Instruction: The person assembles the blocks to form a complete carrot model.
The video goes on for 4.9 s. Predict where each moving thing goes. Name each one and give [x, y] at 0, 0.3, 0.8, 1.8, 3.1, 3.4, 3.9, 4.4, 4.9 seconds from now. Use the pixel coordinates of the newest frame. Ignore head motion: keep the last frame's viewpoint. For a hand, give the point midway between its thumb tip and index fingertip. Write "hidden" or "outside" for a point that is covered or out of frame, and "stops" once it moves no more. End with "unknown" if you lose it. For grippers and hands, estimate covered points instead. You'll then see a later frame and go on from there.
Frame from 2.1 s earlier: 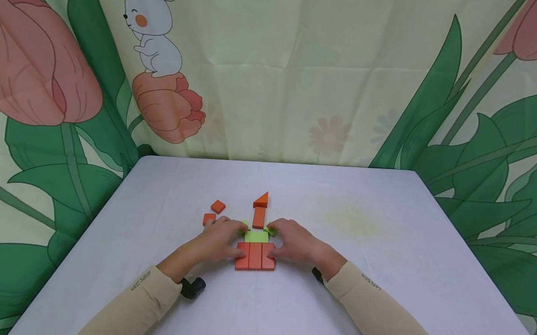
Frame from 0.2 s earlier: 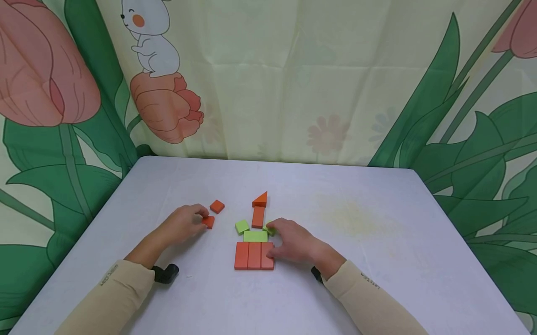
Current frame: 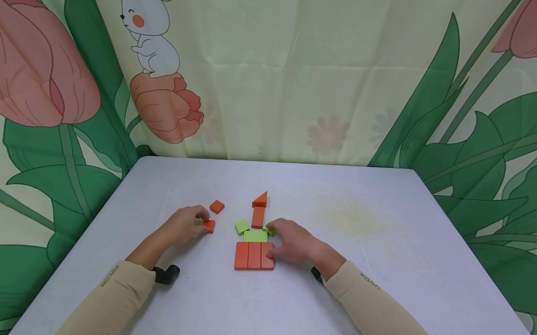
red square block: [209, 225] [211, 232] [215, 238] [220, 246] [259, 273] stops
left hand: [210, 227] [212, 234] [213, 239] [219, 247] [259, 275] [260, 277] [260, 274] [261, 274] [246, 251]

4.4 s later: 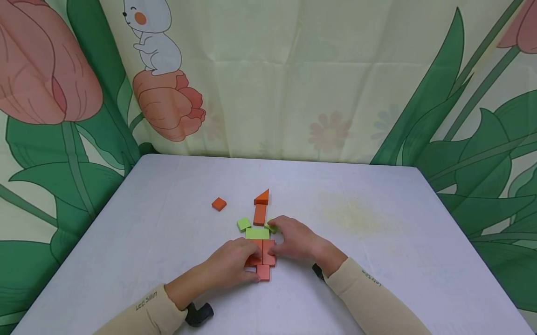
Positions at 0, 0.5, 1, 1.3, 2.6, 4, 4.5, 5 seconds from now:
red square block: [219, 204] [219, 204] [219, 204] [219, 206] [212, 230] [242, 259] [249, 273] [249, 273]
left hand: [262, 271] [248, 249] [222, 209] [222, 207] [212, 226] [242, 261] [249, 276] [250, 274]

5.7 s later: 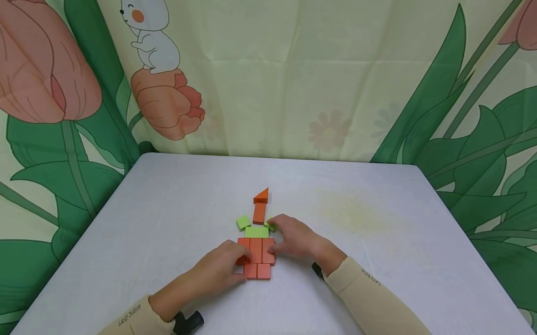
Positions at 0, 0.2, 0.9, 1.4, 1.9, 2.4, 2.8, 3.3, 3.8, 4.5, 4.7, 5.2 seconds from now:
left hand: [251, 273] [251, 273] [247, 242] stops

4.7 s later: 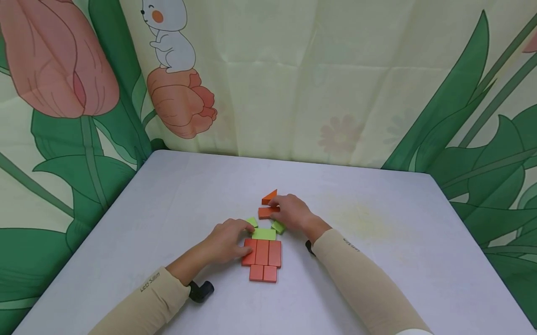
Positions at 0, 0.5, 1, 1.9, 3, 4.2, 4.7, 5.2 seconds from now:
red rectangular block: [268, 213] [267, 209] [275, 225] [263, 280] [260, 289] [257, 285] stops
right hand: [273, 212] [273, 210] [279, 227] [270, 282] [266, 291] [267, 275] [280, 206] [274, 197]

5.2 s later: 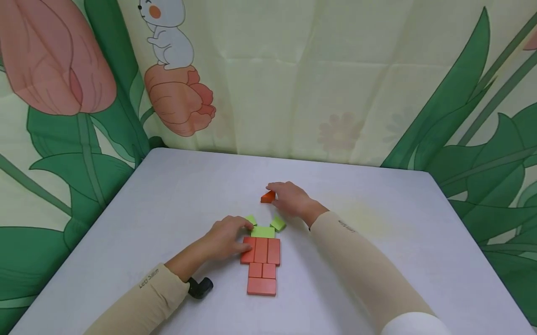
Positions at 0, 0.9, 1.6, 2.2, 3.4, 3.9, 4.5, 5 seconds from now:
orange triangular block: [268, 196] [278, 208] [273, 251] [261, 294] [261, 297] [261, 292] stops
right hand: [273, 195] [282, 211] [275, 255] [264, 298] [263, 303] [263, 297] [263, 291] [281, 253]

